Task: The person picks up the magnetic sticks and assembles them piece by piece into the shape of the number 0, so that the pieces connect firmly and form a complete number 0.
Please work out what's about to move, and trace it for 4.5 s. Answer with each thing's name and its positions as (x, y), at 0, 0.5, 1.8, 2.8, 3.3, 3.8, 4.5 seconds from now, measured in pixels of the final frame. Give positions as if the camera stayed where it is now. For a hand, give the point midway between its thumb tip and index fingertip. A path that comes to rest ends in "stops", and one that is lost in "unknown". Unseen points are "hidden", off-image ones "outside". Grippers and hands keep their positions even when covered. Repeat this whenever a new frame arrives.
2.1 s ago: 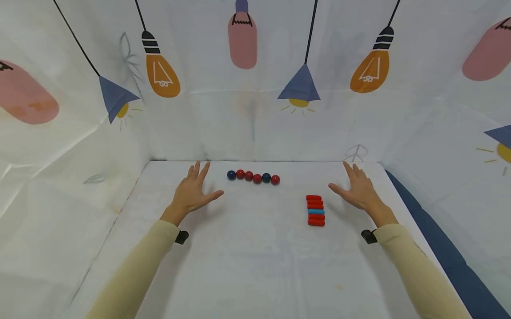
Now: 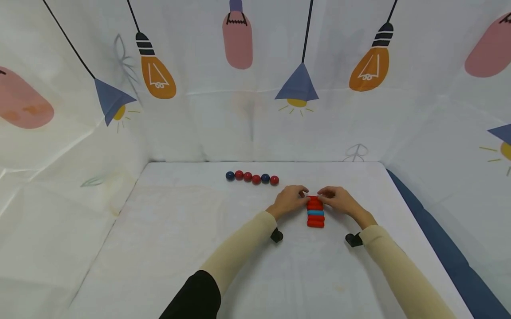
red magnetic stick: (314, 198) (313, 198) (298, 193) (269, 200) (262, 202) stops
left hand: (311, 197) (310, 199) (295, 193) (266, 202) (259, 203) stops
right hand: (321, 198) (321, 199) (304, 194) (274, 201) (267, 203) stops

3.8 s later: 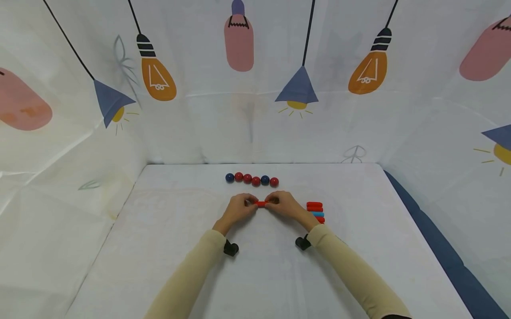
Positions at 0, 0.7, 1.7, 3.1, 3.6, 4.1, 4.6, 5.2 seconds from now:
red magnetic ball: (274, 182) (274, 182) (274, 182) (276, 191) (275, 201) stops
right hand: (265, 206) (266, 207) (277, 182) (278, 192) (277, 202) (274, 206) stops

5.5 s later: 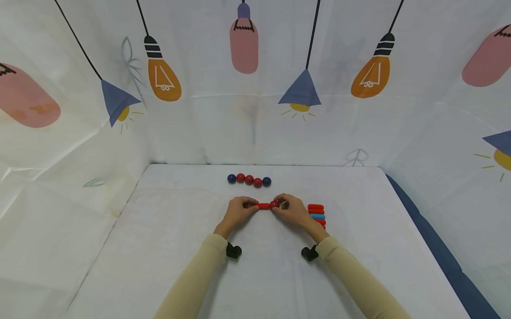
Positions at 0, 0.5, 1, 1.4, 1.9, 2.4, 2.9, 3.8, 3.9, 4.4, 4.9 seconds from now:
dark blue magnetic ball: (267, 182) (267, 182) (267, 182) (267, 182) (268, 181) (269, 179) (265, 177) (253, 202) (254, 205) stops
left hand: (258, 207) (259, 204) (261, 189) (267, 182) (269, 181) (270, 181) (265, 178) (253, 204) (253, 206) stops

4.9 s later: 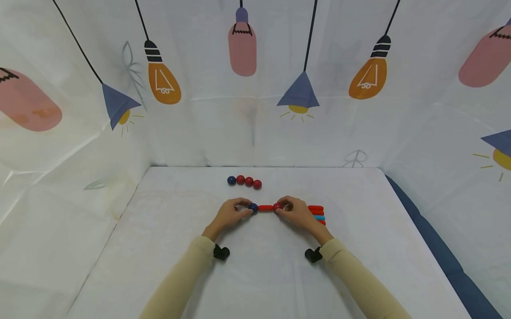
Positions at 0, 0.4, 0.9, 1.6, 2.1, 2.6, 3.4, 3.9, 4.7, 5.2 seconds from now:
red magnetic stick: (315, 208) (315, 208) (315, 208) (315, 208) (315, 208) (315, 208) (315, 208) (315, 206) (311, 201) (301, 203)
right hand: (278, 209) (278, 209) (278, 208) (280, 206) (280, 203) (301, 199) (323, 209) (323, 208) (318, 204) (307, 205)

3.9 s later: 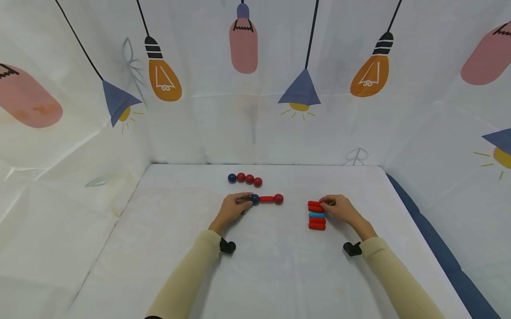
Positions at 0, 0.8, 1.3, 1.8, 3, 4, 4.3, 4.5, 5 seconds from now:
red magnetic stick: (315, 204) (311, 199) (301, 200) (291, 200) (271, 206) (265, 203) (265, 203) (265, 204) (261, 207)
right hand: (323, 206) (319, 202) (307, 203) (297, 203) (276, 210) (269, 207) (268, 207) (268, 208) (263, 212)

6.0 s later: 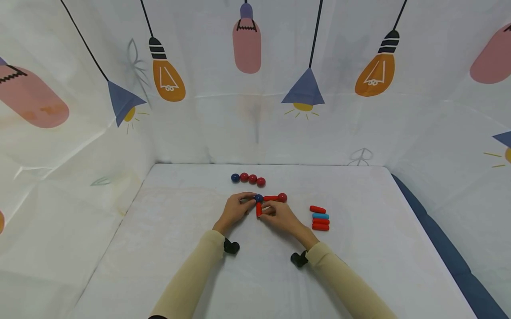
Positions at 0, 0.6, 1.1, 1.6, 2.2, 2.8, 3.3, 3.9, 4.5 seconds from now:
left hand: (256, 200) (256, 200) (256, 200) (256, 200) (256, 199) (258, 182) (264, 181) stops
right hand: (260, 215) (272, 198) (278, 196) stops

